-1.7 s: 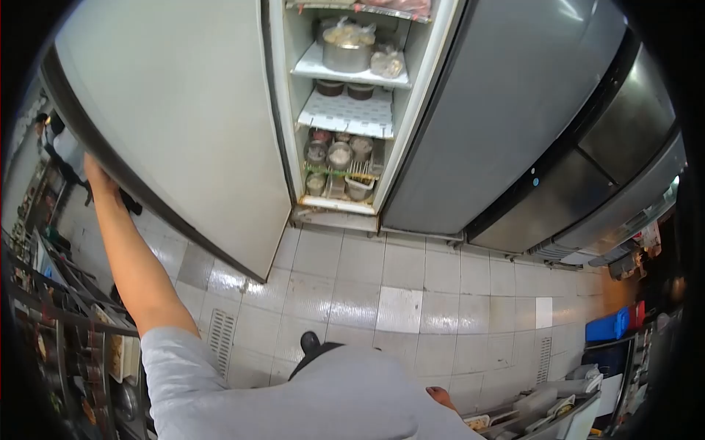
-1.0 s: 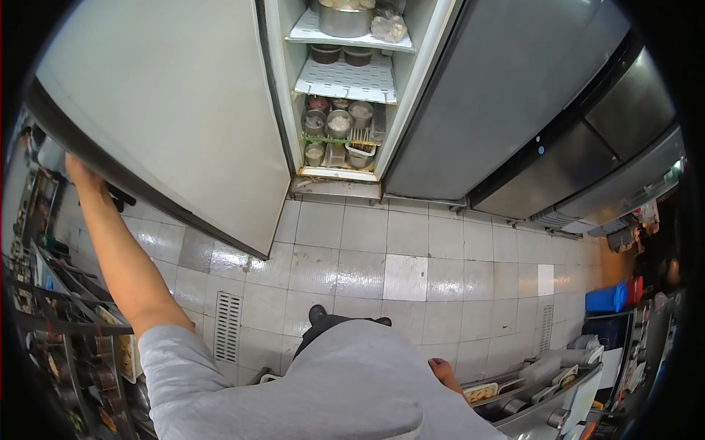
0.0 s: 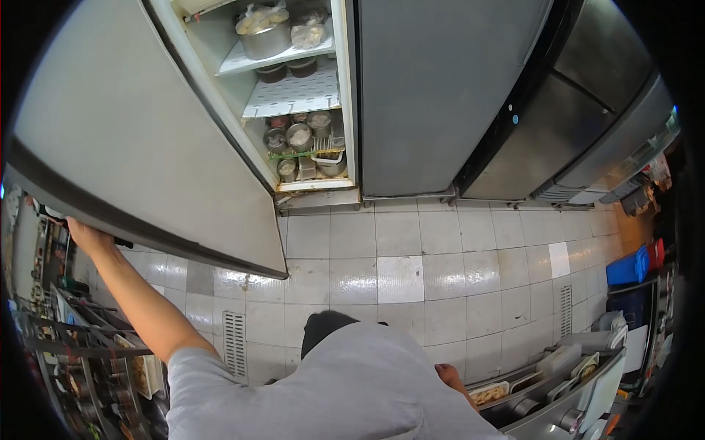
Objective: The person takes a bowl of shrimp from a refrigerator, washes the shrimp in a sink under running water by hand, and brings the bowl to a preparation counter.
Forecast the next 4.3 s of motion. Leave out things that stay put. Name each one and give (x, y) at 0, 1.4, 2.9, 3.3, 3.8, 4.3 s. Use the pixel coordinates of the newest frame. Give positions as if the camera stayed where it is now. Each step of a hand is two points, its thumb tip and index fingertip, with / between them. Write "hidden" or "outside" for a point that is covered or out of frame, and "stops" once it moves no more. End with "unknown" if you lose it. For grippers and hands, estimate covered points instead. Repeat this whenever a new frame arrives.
grey refrigerator door with worn brass-coloured handle: (138, 132) (255, 89) (145, 219) (150, 221) (147, 214) (154, 174)
left hand: (77, 201)/(80, 188) (304, 5)/(295, 7) (72, 260)/(73, 253) (77, 259)/(78, 251) (78, 255)/(79, 246) (106, 197)/(109, 171)
right hand: (435, 363)/(436, 365) (497, 254)/(493, 254) outside outside outside outside

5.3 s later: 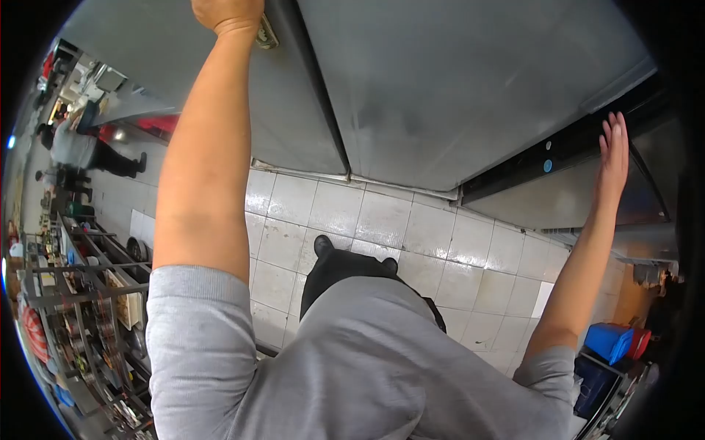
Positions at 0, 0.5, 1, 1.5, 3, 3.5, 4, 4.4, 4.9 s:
grey refrigerator door with worn brass-coloured handle: (204, 60) (175, 25) stops
plain grey freezer door with grey handle: (457, 71) (465, 49) (518, 114) (267, 92) (114, 48) (170, 111) (169, 100) (259, 32) hidden
left hand: outside (253, 195)/(261, 192) (236, 321)/(239, 318) (238, 391)/(208, 336) (228, 360)/(184, 321) (224, 336)/(197, 319) (231, 341)/(199, 324) (372, 373)/(343, 355) (330, 353)/(324, 321)
right hand: (619, 125)/(617, 111) (615, 97)/(596, 83) (573, 322)/(579, 278) (309, 380)/(319, 358) (438, 332)/(447, 328) (441, 344)/(449, 340) (443, 337)/(451, 334) (458, 305)/(452, 298) (576, 330)/(625, 296)

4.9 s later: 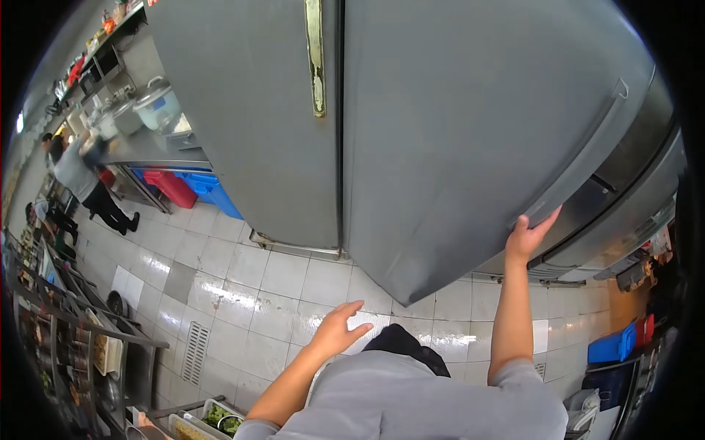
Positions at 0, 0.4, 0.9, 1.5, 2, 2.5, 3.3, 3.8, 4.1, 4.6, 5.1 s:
grey refrigerator door with worn brass-coloured handle: (253, 93) (253, 93) (253, 93) (253, 93) (253, 93) (253, 93) (252, 69) (240, 67) (118, 122) (103, 124) (108, 114)
plain grey freezer door with grey handle: (474, 115) (452, 92) (422, 105) (408, 110) (421, 103) (320, 104) stops
left hand: (371, 325)/(362, 301) (375, 214)/(363, 193) (382, 90)/(360, 71) (381, 100)/(349, 84) (367, 105)/(340, 87) (369, 100)/(337, 79) (321, 36)/(314, 33) (251, 74)/(249, 72) (99, 190)/(106, 177) (67, 207)/(73, 196) (72, 207)/(77, 195)
right hand: (528, 212)/(555, 197) (538, 145)/(523, 136) (523, 116)/(508, 116) (507, 116)/(495, 120) (509, 116)/(497, 120) (504, 125)/(495, 128) (440, 346)/(449, 348) (428, 337)/(432, 340) (428, 348)/(430, 350) (415, 327)/(416, 327) (363, 339)/(370, 341)

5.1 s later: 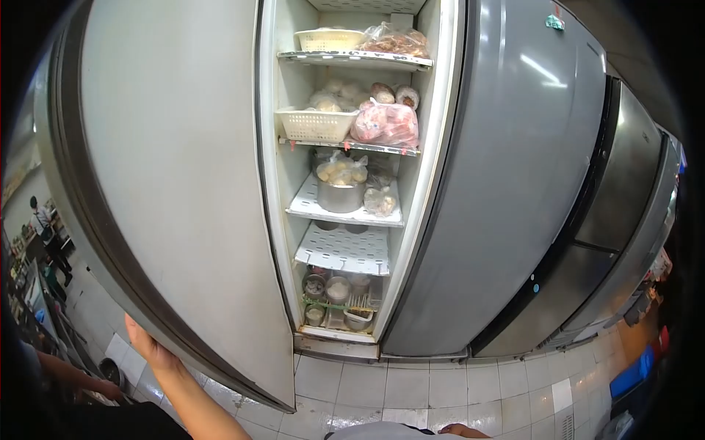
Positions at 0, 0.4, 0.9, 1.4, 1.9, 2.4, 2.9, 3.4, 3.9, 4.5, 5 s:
grey refrigerator door with worn brass-coloured handle: (171, 181) (169, 204) (176, 231) (182, 248) (191, 257) (210, 287) (225, 300) (215, 299) (213, 290) (204, 254) (345, 208)
left hand: (136, 310)/(141, 291) (137, 315)/(140, 300) (133, 321)/(139, 307) (124, 319)/(128, 297) (140, 329)/(139, 300) (173, 334)/(187, 311) (199, 334)/(216, 310) (176, 332)/(188, 310) (168, 328)/(179, 305) (205, 328)/(210, 306) (322, 328)/(303, 302)
right hand: (438, 429)/(440, 431) (445, 436)/(450, 436) (442, 429)/(448, 427) (439, 422)/(447, 420) (454, 426)/(456, 427) (459, 407)/(462, 408) (461, 398)/(462, 398) (459, 406)/(461, 405) (450, 402)/(453, 399) (420, 387)/(418, 381) (382, 404)/(371, 392)

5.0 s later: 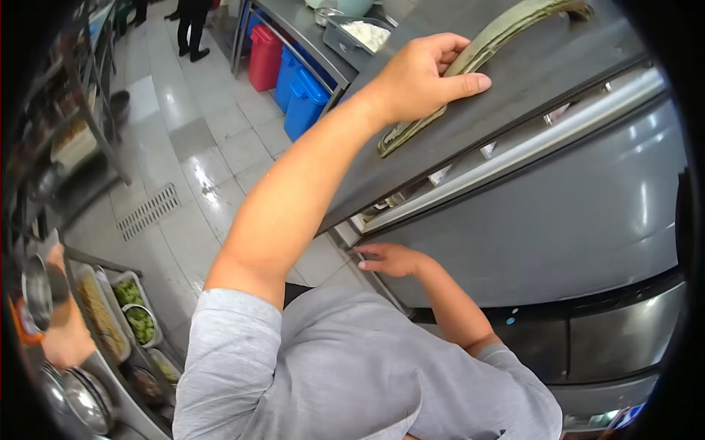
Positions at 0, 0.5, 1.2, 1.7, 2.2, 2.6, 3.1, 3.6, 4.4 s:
grey refrigerator door with worn brass-coloured handle: (485, 88) (338, 89) (442, 88) (434, 112) (429, 128) stops
left hand: (486, 79)/(478, 57) outside (287, 179)/(285, 181) (161, 250)/(161, 260) (155, 131)/(151, 140) (154, 141)/(153, 145) (116, 65)/(113, 69) (130, 72)/(129, 77) (176, 68)/(179, 68)
right hand: (362, 264)/(358, 247) (326, 291)/(312, 270) (398, 177)/(409, 151) unknown

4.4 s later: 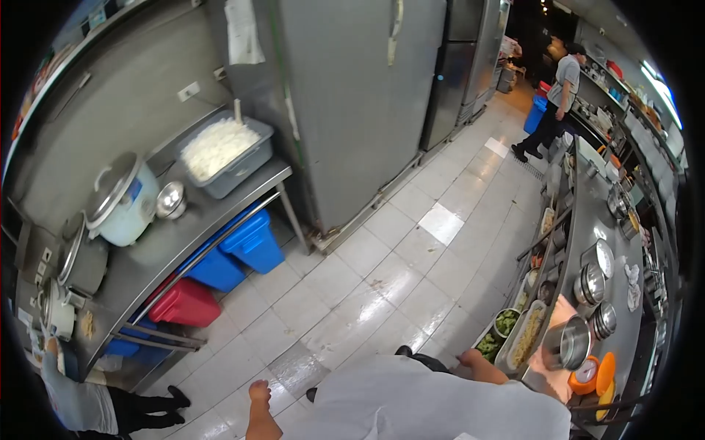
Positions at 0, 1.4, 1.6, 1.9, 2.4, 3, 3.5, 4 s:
grey refrigerator door with worn brass-coloured handle: (347, 93) (347, 93) (348, 90) (358, 87) (340, 135) (340, 166) (349, 143) (364, 73)

